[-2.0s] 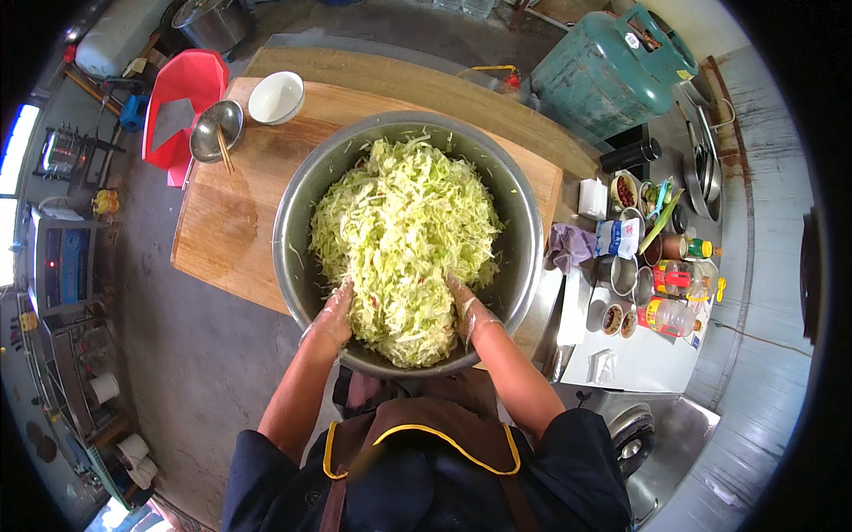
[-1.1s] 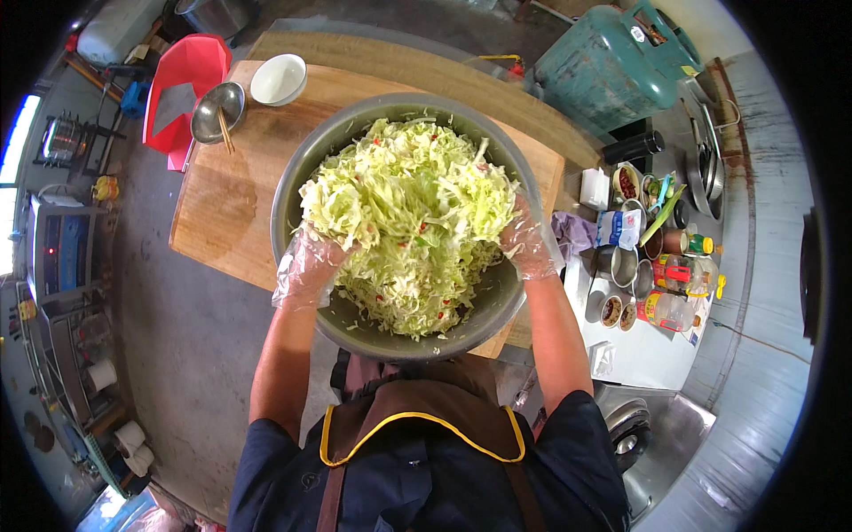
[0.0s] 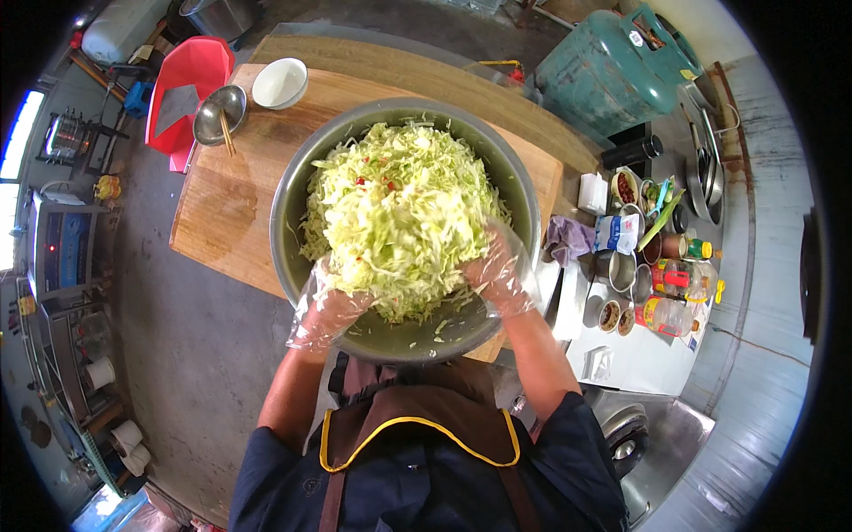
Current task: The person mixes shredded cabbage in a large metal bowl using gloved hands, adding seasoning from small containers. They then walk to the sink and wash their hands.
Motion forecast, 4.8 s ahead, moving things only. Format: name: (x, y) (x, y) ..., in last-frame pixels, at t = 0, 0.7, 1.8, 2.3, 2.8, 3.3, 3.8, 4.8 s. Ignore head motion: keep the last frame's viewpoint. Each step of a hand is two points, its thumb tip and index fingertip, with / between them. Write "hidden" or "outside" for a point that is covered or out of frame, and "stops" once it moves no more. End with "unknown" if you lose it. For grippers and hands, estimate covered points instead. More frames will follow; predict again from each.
left hand: (378, 284)/(368, 252) (369, 257)/(362, 258) (428, 280)/(451, 245) (425, 276)/(412, 236) (399, 253)/(398, 241) (406, 281)/(409, 251) (432, 283)/(433, 267) (417, 276)/(415, 242)
right hand: (445, 254)/(455, 218) (455, 233)/(467, 224) (428, 303)/(426, 297) (489, 221)/(437, 209) (475, 259)/(423, 246) (420, 271)/(402, 248) (420, 301)/(407, 271) (465, 232)/(405, 230)

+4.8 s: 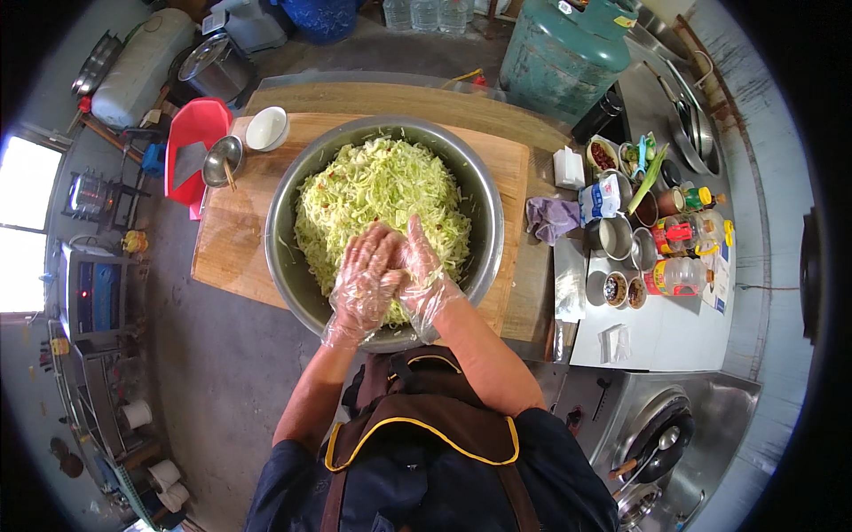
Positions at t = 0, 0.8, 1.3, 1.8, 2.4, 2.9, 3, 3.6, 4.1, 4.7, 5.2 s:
small long-handled metal spoon: hidden hidden (635, 256) (635, 256) (639, 260) (630, 260) (630, 258) (642, 259) (613, 238) (413, 205) (395, 141)
left hand: (379, 259)/(374, 231) (362, 264)/(361, 247) (346, 260)/(341, 251) (356, 275)/(346, 268) (356, 269)/(347, 263) (362, 268)/(353, 262) (357, 270)/(348, 264) (363, 270)/(354, 264) (347, 269)/(341, 264) (322, 277)/(319, 270) (311, 280)/(308, 273)
right hand: (417, 215)/(369, 225) (413, 233)/(386, 221) (620, 298)/(629, 290) (631, 273)/(635, 262) (650, 274)/(651, 269) (639, 272)/(638, 270) (639, 273)/(638, 270) (653, 281)/(651, 279) (639, 263)/(636, 258) (470, 191)/(459, 192) (451, 131)/(443, 129)

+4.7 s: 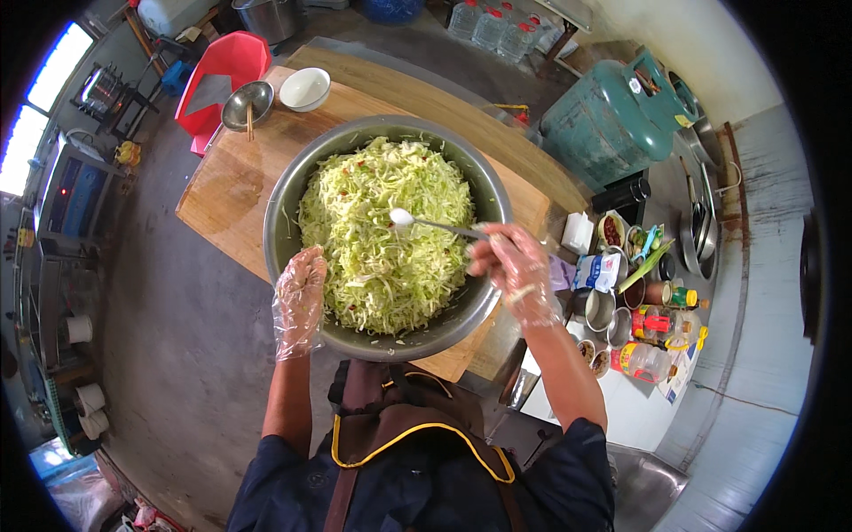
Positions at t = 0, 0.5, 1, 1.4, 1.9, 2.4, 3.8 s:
small long-handled metal spoon: (439, 226) (445, 157) (448, 248) (478, 267) (576, 306) (607, 340) (616, 333)
left hand: (320, 264)/(316, 255) (306, 263)/(304, 254) (309, 262)/(306, 252) (313, 262)/(310, 251) (329, 260)/(326, 250) (338, 268)/(332, 256) (355, 284)/(348, 274)
right hand: (500, 234)/(488, 230) (506, 171)/(497, 166) (509, 259)/(498, 253) (526, 287)/(517, 282) (596, 340)/(595, 335) (614, 358)/(614, 354) (621, 356)/(622, 354)

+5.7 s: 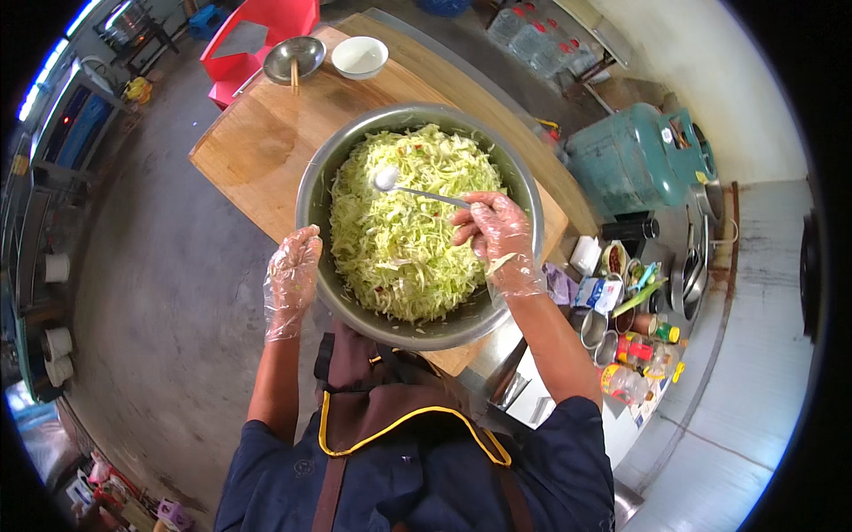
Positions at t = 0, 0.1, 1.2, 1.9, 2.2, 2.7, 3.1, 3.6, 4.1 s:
small long-handled metal spoon: (426, 194) (424, 196) (509, 289) (597, 358) hidden hidden hidden hidden hidden
left hand: (318, 245)/(315, 234) (317, 243)/(315, 233) (355, 252)/(352, 239) (373, 248)/(366, 233) (362, 240)/(350, 221) (372, 207)/(353, 214) (423, 271)/(424, 247) (376, 253)/(383, 226) (392, 276)/(394, 257)
right hand: (482, 207)/(472, 201) (480, 209)/(469, 204) (539, 316)/(535, 303) (601, 375)/(601, 370) (602, 377)/(600, 371) (469, 258)/(485, 247) (445, 269)/(449, 251) (474, 265)/(492, 236) (423, 274)/(416, 268)

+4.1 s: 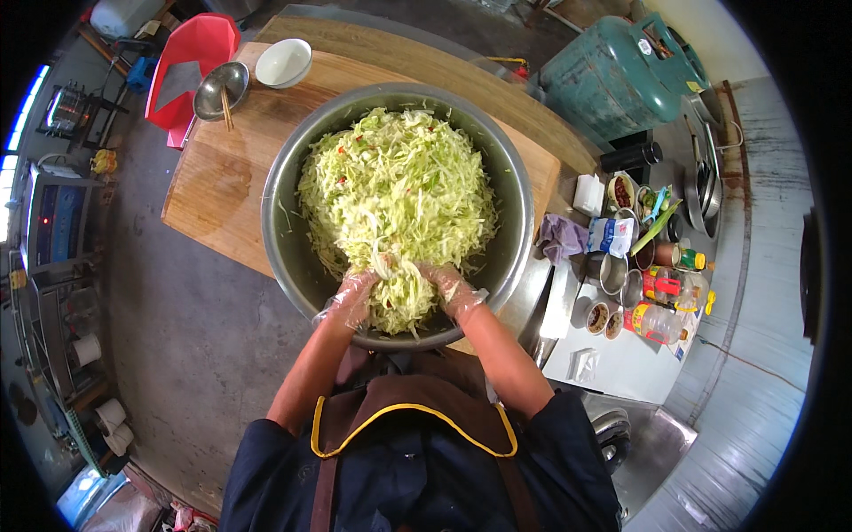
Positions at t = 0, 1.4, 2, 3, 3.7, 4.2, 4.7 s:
left hand: (384, 274)/(383, 252) (380, 220)/(373, 198) (336, 169)/(327, 179) (339, 167)/(345, 141) (351, 216)/(364, 216) (354, 195)/(352, 162) (342, 221)/(326, 231)
right hand: (414, 265)/(409, 257) (431, 237)/(437, 202) (463, 164)/(466, 158) (468, 194)/(467, 148) (436, 223)/(439, 211) (463, 193)/(464, 149) (470, 220)/(458, 202)

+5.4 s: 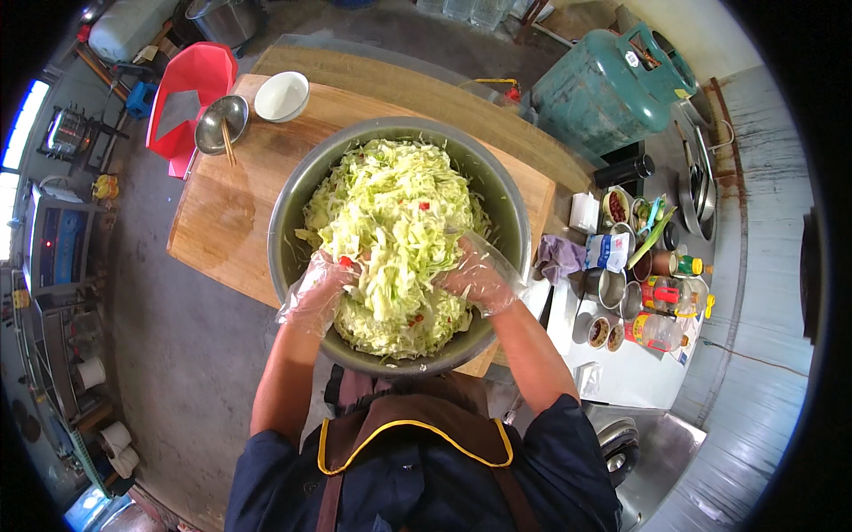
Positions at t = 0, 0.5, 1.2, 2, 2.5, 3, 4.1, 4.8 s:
left hand: (355, 263)/(350, 243) (341, 246)/(344, 244) (344, 234)/(355, 227) (364, 191)/(362, 191) (374, 216)/(382, 217) (325, 239)/(341, 218) (343, 246)/(349, 214) (342, 229)/(347, 226)
right hand: (434, 280)/(425, 240) (434, 181)/(440, 170) (429, 202)/(419, 198) (458, 254)/(469, 246) (446, 236)/(443, 224) (434, 206)/(430, 172) (422, 216)/(407, 179) (390, 190)/(385, 187)

